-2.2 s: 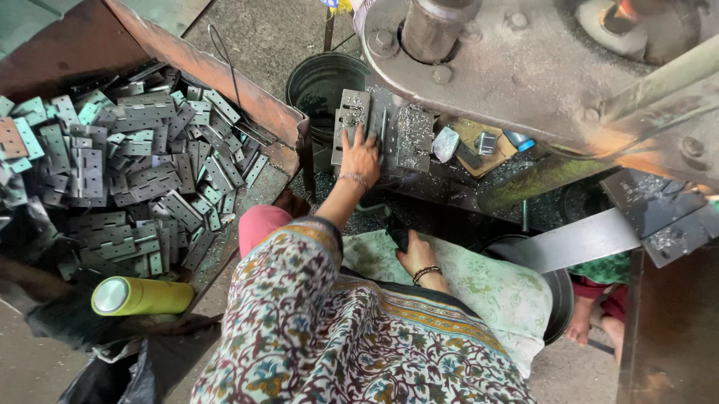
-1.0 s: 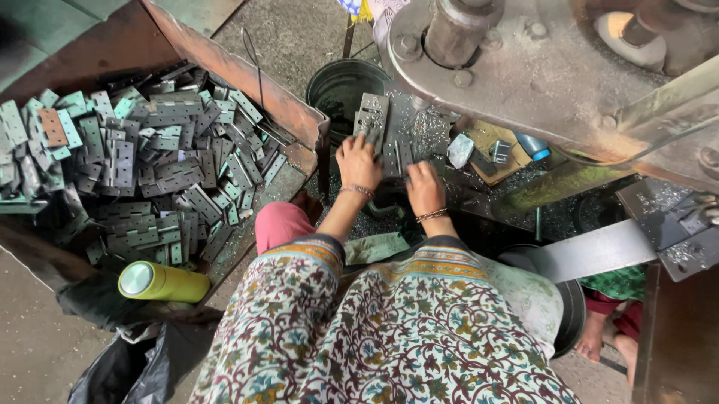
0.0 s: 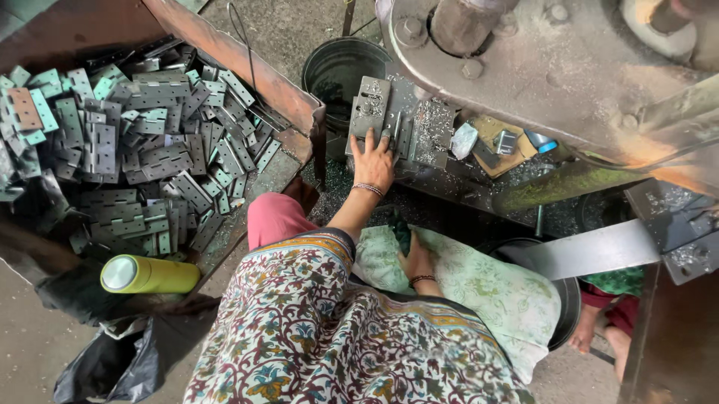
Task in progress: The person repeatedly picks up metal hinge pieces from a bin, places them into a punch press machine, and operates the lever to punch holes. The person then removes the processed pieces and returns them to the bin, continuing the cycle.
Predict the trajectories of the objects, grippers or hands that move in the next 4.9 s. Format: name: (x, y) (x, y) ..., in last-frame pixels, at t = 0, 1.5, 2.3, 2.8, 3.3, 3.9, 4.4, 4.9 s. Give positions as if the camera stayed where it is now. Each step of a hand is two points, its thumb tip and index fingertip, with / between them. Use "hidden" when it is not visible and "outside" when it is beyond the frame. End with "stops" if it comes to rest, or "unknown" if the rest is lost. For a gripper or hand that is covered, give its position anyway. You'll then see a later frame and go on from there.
steel butt hinge: (398, 130) (404, 117) (404, 110) (403, 97) (400, 101) (406, 100) stops
left hand: (391, 156)/(390, 147) (391, 147)/(390, 141) (393, 145)/(391, 138) (391, 137)/(391, 129) (391, 140)/(389, 132) (392, 144)/(391, 135) (281, 141)/(279, 128) (184, 199)/(173, 197)

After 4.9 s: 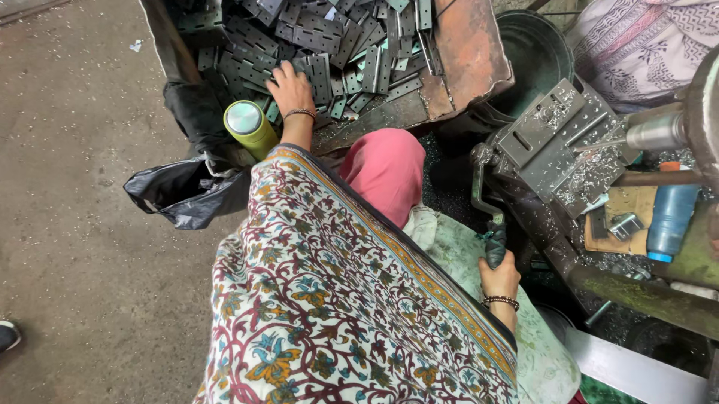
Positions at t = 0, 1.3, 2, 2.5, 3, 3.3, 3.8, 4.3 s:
steel butt hinge: hidden (468, 89) (402, 97) (425, 145) (580, 197) (562, 175) (563, 161) (570, 149)
press lever with dark wrapped grip: (494, 247) (516, 282) (516, 282) (516, 282) (516, 282) (516, 282) (500, 251) (514, 241)
stained white-green cloth: (472, 275) (472, 275) (500, 278) (494, 314) (535, 324) stops
left hand: (305, 88)/(296, 79) (453, 80)/(475, 58) (374, 102)/(387, 75) (409, 143)/(436, 127) (558, 224)/(572, 220) (536, 214)/(546, 207) (536, 184)/(530, 176) (537, 185)/(532, 174)
right hand: (481, 259)/(499, 253) (459, 242)/(480, 218) (507, 109)/(512, 95) (356, 271)/(338, 255) (458, 311)/(453, 298) (491, 311)/(488, 299) (485, 271)/(518, 252) (497, 254)/(521, 255)

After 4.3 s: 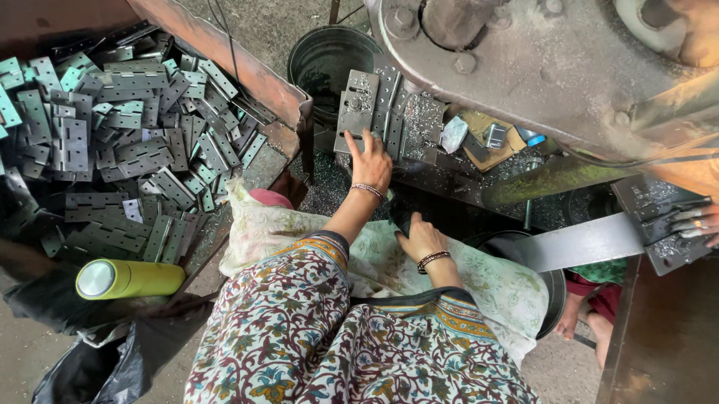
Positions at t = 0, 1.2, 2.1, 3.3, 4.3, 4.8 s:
steel butt hinge: (386, 123) (389, 113) (389, 107) (394, 103) (403, 165) (396, 152)
press lever with dark wrapped grip: (402, 217) (391, 235) (392, 235) (398, 235) (409, 234) (409, 234)
left hand: (384, 164)/(378, 158) (380, 143)/(378, 139) (382, 131)/(379, 129) (384, 134)/(383, 124) (379, 170)/(380, 162) (382, 161)/(374, 143)
right hand: (397, 235)/(416, 223) (389, 252)/(404, 234) (387, 254)/(403, 235) (397, 252)/(410, 235) (423, 191)/(428, 179) (402, 179)/(398, 166)

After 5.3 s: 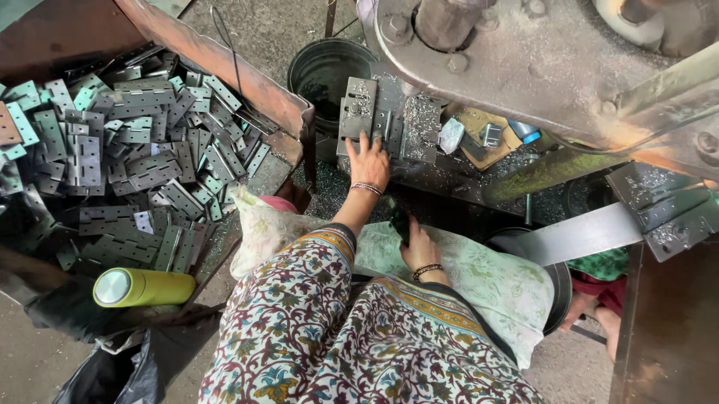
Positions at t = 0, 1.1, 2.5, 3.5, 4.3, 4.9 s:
steel butt hinge: (388, 130) (385, 123) (383, 115) (384, 100) (393, 91) (389, 106)
left hand: (384, 156)/(380, 152) (381, 154)/(379, 148) (375, 142)/(374, 137) (376, 128)/(374, 124) (385, 122)/(384, 114) (246, 185)/(245, 178)
right hand: (402, 247)/(414, 216) (391, 246)/(406, 225) (387, 244)/(400, 224) (393, 241)/(405, 221) (398, 246)/(411, 230) (411, 241)/(420, 225)

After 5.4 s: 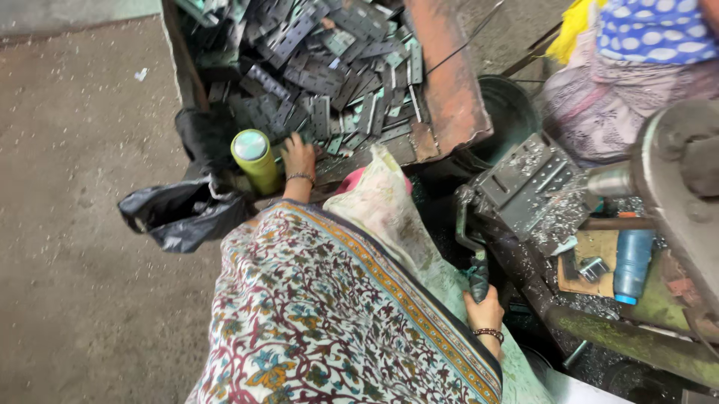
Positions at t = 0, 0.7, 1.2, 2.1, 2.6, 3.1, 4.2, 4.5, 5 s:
steel butt hinge: hidden (390, 117) (528, 205) (533, 207) (549, 199) (558, 190) (559, 187) (559, 187) (567, 183)
press lever with dark wrapped grip: (479, 281) (477, 291) (489, 293) (488, 294) (486, 292) (467, 282) (476, 286) (466, 287) (476, 285)
left hand: (306, 152)/(306, 148) (397, 122)/(392, 114) (505, 247)/(518, 236) (511, 222)/(508, 213) (521, 217)/(516, 211) (521, 214)/(517, 207) (530, 207)/(525, 201) (531, 206)/(528, 200) (533, 212)/(525, 202)
right hand: (465, 291)/(482, 286) (458, 296)/(478, 287) (463, 301)/(485, 296) (465, 301)/(487, 294) (462, 303)/(482, 297) (444, 289)/(467, 286) (454, 297)/(474, 291) (446, 299)/(468, 294) (453, 295)/(473, 290)

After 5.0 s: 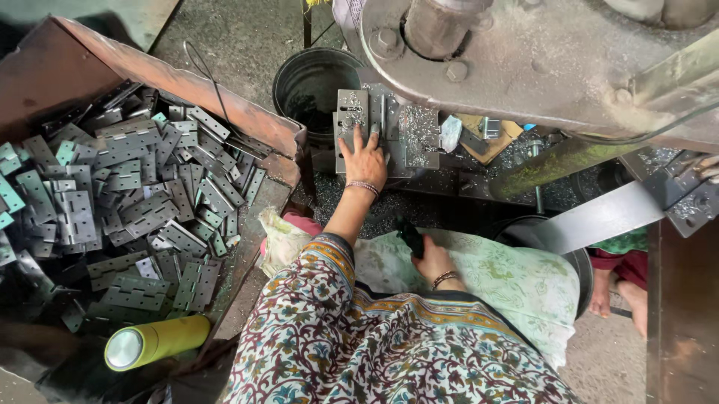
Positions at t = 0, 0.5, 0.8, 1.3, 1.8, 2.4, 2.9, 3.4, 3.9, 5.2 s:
steel butt hinge: (383, 114) (384, 120) (387, 113) (389, 154) (391, 149) (397, 156) (410, 157) (387, 155) (385, 148) (387, 131)
left hand: (386, 155)/(376, 152) (384, 154)/(376, 150) (385, 148)/(377, 144) (392, 190)/(384, 182) (391, 179)/(387, 175) (394, 179)/(389, 175) (381, 164)/(386, 152) (384, 172)/(374, 158) (382, 168)/(377, 166) (381, 159)/(378, 157)
right hand: (412, 257)/(421, 237) (404, 261)/(415, 241) (410, 259)/(419, 241) (421, 252)/(432, 225) (423, 252)/(432, 227) (423, 253)/(433, 225) (426, 182)/(432, 169) (401, 192)/(394, 168) (418, 261)/(426, 226) (408, 263)/(420, 244)

